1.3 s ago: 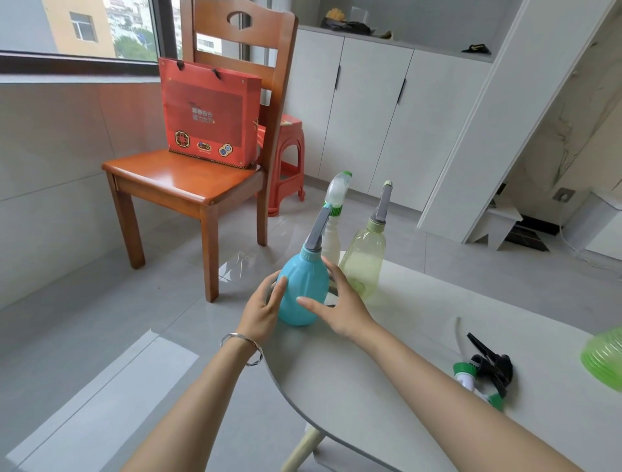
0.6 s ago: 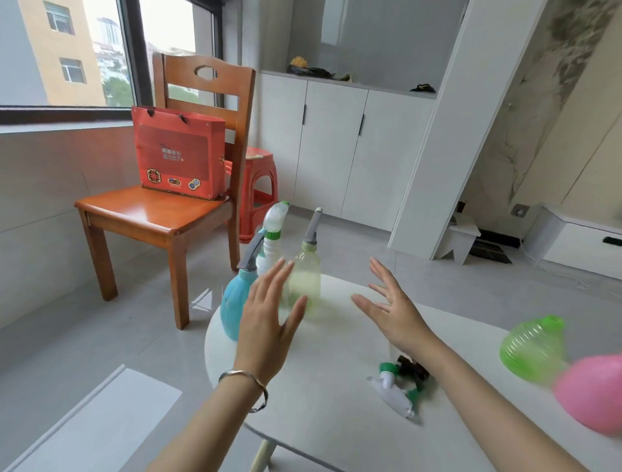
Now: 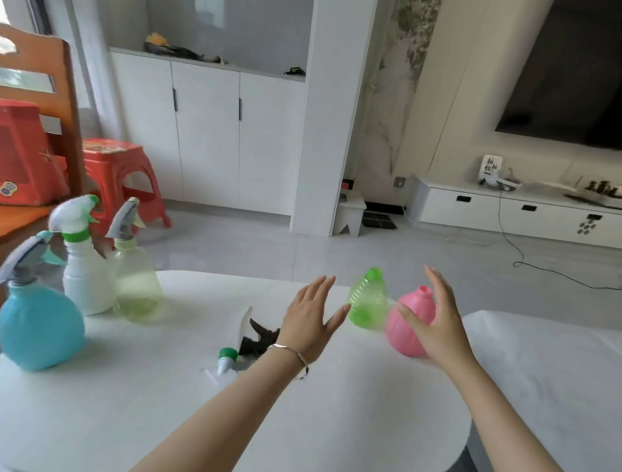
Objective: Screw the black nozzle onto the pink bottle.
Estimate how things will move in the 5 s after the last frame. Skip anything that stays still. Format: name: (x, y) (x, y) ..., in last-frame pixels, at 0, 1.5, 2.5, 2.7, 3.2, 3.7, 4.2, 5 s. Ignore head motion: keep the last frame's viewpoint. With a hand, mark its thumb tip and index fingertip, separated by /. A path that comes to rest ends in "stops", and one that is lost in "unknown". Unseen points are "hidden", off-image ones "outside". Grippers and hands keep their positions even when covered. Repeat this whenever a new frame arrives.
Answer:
pink bottle: (408, 324) (295, 311) (182, 303) (183, 303) (177, 303) (192, 312) (228, 317) (242, 322)
black spray nozzle: (260, 341) (260, 341) (268, 345) (277, 318) (314, 302) (307, 303) (293, 292) (307, 291)
left hand: (347, 302)/(332, 272) (291, 336)/(278, 289) (150, 299)/(165, 290) (151, 299)/(165, 290) (145, 301)/(161, 294) (160, 307)/(176, 299) (192, 307)/(214, 310) (227, 339)/(235, 320)
right hand: (398, 306)/(424, 268) (307, 309)/(306, 301) (247, 366)/(259, 341) (263, 312)/(266, 318) (307, 290)/(302, 290) (298, 295)/(295, 299) (281, 293)/(281, 287) (280, 291)/(283, 289)

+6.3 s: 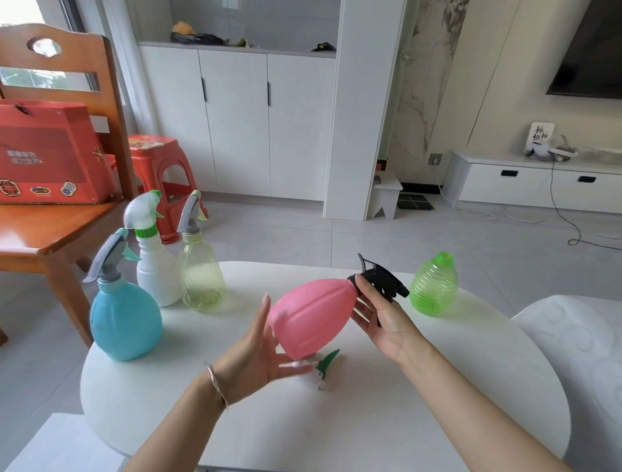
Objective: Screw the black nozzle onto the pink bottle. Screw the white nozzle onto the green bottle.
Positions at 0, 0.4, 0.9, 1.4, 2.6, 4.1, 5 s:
pink bottle: (311, 315) (313, 341) (309, 351) (263, 304) (198, 321) (181, 326) (181, 326)
black spray nozzle: (380, 280) (369, 281) (356, 278) (274, 231) (191, 262) (169, 265) (169, 265)
left hand: (281, 299)/(306, 304) (295, 332)/(318, 330) (306, 357)/(316, 339) (242, 305)/(246, 279) (136, 318)/(106, 297) (315, 287)/(291, 234) (432, 285)/(420, 268)
right hand: (357, 281)/(351, 281) (355, 287)/(339, 284) (336, 291)/(328, 288) (257, 317)/(276, 285) (168, 348)/(197, 291) (350, 281)/(371, 223) (438, 284)/(439, 275)

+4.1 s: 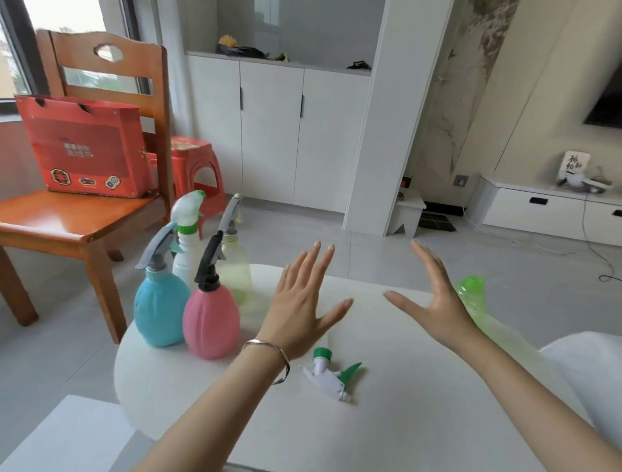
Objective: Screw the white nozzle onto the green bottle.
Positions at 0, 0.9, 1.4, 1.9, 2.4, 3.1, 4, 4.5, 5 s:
green ribbed bottle: (472, 300) (472, 306) (389, 286) (303, 299) (303, 299) (312, 314) (344, 334) stops
white spray nozzle with green trigger: (328, 379) (328, 379) (328, 379) (333, 376) (421, 297) (447, 303) (425, 304) (422, 294) (418, 298)
left hand: (353, 297)/(332, 243) (462, 307)/(449, 289) (396, 310)/(377, 264) (310, 319)/(287, 279) (311, 313)/(285, 280) (317, 327)/(296, 299) (341, 339)/(336, 320) (326, 309)/(343, 332) (328, 311)/(351, 348)
right hand: (387, 294)/(410, 239) (468, 307)/(469, 298) (409, 307)/(400, 298) (329, 400)/(332, 348) (430, 294)/(417, 288) (451, 303)/(441, 301) (411, 299)/(406, 300) (399, 301)/(400, 291) (395, 303)/(389, 292)

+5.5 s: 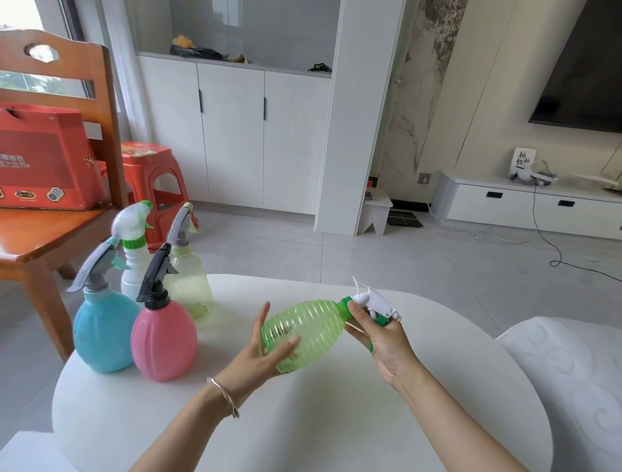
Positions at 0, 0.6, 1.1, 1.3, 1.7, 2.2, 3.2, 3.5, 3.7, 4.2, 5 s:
green ribbed bottle: (302, 334) (308, 349) (300, 333) (298, 333) (303, 342) (303, 333) (296, 355) (297, 355) (297, 351) (283, 346) (79, 364)
white spray nozzle with green trigger: (372, 305) (369, 309) (369, 305) (367, 307) (369, 308) (371, 303) (324, 285) (325, 285) (326, 282) (309, 268) (75, 259)
left hand: (304, 340)/(276, 301) (286, 328)/(292, 317) (290, 322)/(287, 311) (275, 317)/(286, 309) (277, 322)/(290, 309) (292, 336)/(292, 312) (299, 333)/(308, 329) (305, 343)/(307, 332) (305, 344)/(305, 325) (292, 344)/(289, 313) (70, 358)/(74, 320)
right hand: (350, 307)/(347, 300) (347, 311)/(343, 306) (342, 306)/(343, 304) (340, 308)/(340, 304) (346, 308)/(340, 303) (346, 304)/(342, 301) (320, 303)/(316, 311) (315, 298)/(303, 298) (312, 296)/(304, 296) (309, 293)/(295, 287) (77, 402)/(118, 329)

